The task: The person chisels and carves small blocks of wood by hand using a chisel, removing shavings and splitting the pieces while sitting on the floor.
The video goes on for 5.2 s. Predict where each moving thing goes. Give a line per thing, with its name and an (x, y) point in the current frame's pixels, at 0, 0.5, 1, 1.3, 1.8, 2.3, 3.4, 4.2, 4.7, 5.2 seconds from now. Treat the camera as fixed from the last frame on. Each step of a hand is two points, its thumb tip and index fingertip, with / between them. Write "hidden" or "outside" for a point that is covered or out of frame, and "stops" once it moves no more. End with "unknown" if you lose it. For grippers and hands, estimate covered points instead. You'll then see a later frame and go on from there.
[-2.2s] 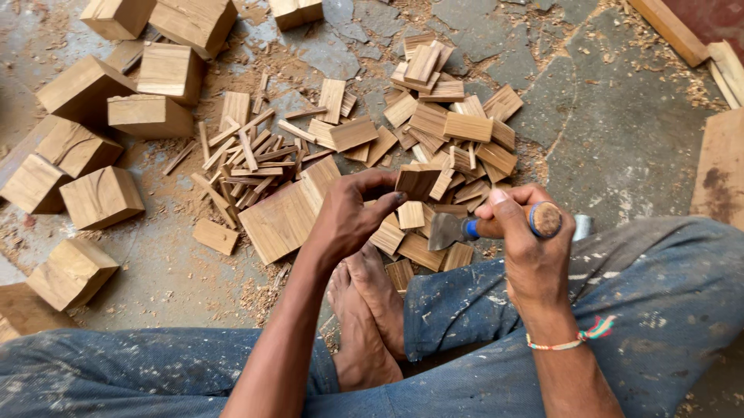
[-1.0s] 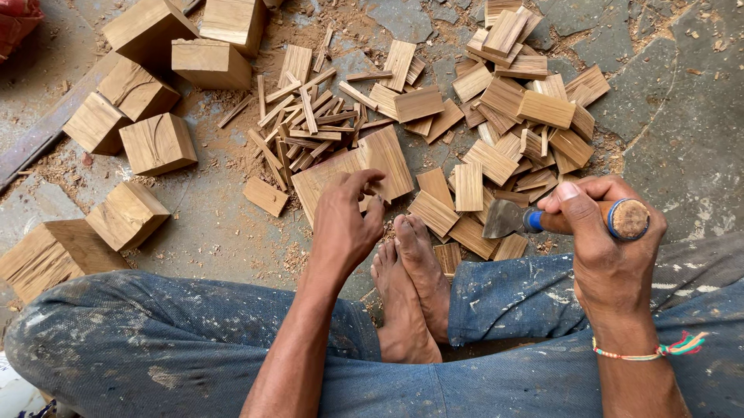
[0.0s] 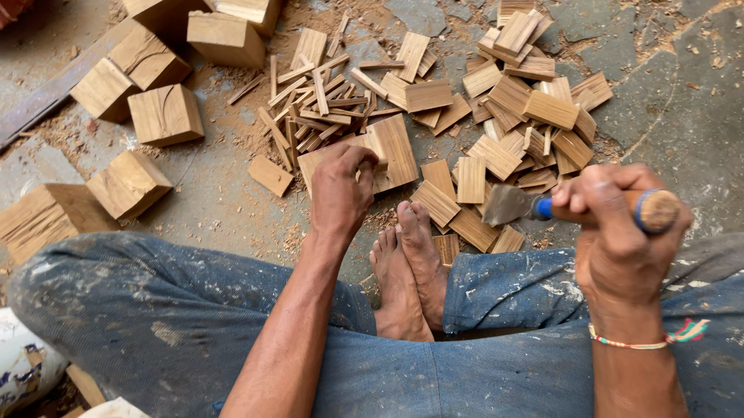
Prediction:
chisel with wooden handle and blue bands: (570, 208) (555, 201) (427, 135) (406, 133) (400, 135) (398, 138) (412, 126) (380, 128) (403, 140) (387, 125)
left hand: (366, 164)/(371, 163) (373, 167)/(379, 158) (383, 166)/(381, 161) (382, 164)/(386, 157) (382, 167)/(386, 158) (377, 166)/(384, 159) (374, 155)/(373, 155) (367, 158)/(365, 157) (364, 158)/(365, 154) (368, 165)/(367, 159)
right hand: (587, 174)/(585, 194) (582, 154)/(583, 178) (411, 89)/(431, 127) (373, 84)/(397, 120) (368, 89)/(399, 132) (364, 92)/(394, 135) (356, 93)/(376, 123) (345, 78)/(376, 116) (383, 96)/(398, 121) (348, 73)/(374, 111)

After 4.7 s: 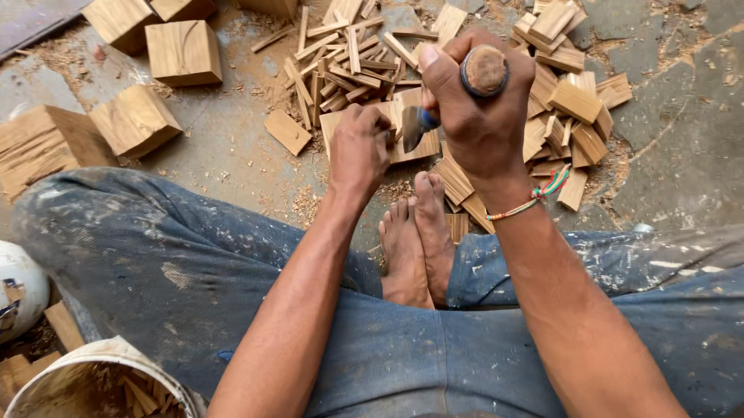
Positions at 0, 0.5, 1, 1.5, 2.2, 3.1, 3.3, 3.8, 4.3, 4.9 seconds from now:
chisel with wooden handle and blue bands: (443, 104) (445, 77) (432, 89) (429, 90) (421, 71) (631, 191) (627, 207) (631, 209) (622, 206) (671, 260)
thin rectangular wood slat: (391, 128) (393, 131) (388, 132) (389, 130) hidden (414, 124) (347, 71) hidden hidden hidden
narrow thin wood slat: hidden hidden hidden hidden hidden (451, 124) (451, 124) (451, 124) (415, 89) (375, 98)
left hand: (381, 133)/(383, 128) (385, 139)/(384, 133) (384, 139)/(384, 133) (383, 136)/(386, 132) (373, 136)/(380, 115) (405, 131)/(403, 131) (358, 83)/(356, 83) (419, 95)/(424, 104) (402, 101)/(382, 93) (353, 70)/(336, 38)
right hand: (430, 55)/(441, 85) (416, 13)/(433, 60) (404, 28)/(420, 71) (401, 38)/(421, 82) (397, 14)/(426, 13) (733, 166)/(719, 207) (729, 188)/(710, 226) (725, 186)/(703, 223) (697, 175)/(686, 212) outside

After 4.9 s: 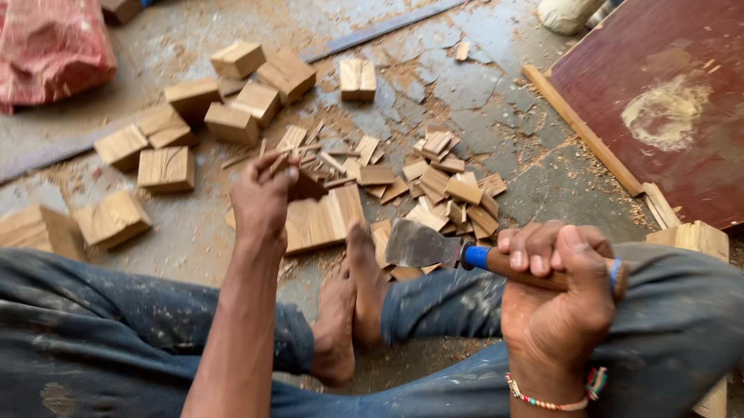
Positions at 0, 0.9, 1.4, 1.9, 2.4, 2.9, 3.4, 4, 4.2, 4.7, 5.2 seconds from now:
chisel with wooden handle and blue bands: (502, 261) (419, 255) (366, 211) (371, 211) (384, 164) (339, 158) (332, 166) (328, 165) (331, 164) (348, 216) (339, 202)
narrow thin wood slat: (300, 180) (285, 201) (304, 210) (318, 222) (323, 224) (325, 223) (322, 221) (323, 220) (323, 224) hidden hidden
left hand: (293, 172)/(281, 154) (289, 207)/(290, 200) (297, 231)/(298, 233) (325, 236)/(327, 229) (335, 233)/(336, 229) (334, 232)/(333, 229) (331, 231)/(332, 226) (332, 233)/(331, 230) (330, 232)/(333, 229) (350, 206)/(352, 196) (337, 219)/(336, 209)
right hand: (573, 239)/(556, 272) (446, 233)/(449, 252) (366, 209)/(373, 222) (374, 210)/(380, 223) (389, 131)/(401, 153) (327, 123)/(340, 145) (317, 137)/(334, 164) (311, 136)/(325, 158) (314, 131)/(328, 151) (352, 100)/(358, 111) (367, 64)/(372, 75)

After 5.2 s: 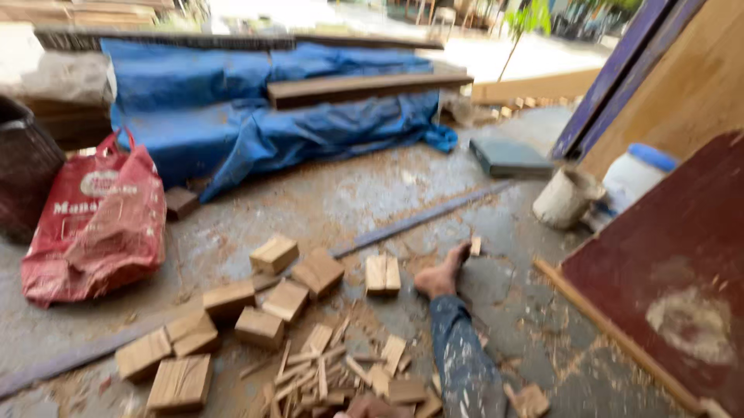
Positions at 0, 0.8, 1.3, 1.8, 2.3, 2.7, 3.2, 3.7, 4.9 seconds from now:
right hand: (397, 279)/(403, 289) (335, 406)/outside (340, 398)/outside (335, 395)/(353, 415) (337, 388)/(353, 414) (337, 404)/outside (323, 411)/outside (386, 385)/(402, 407) (335, 395)/outside

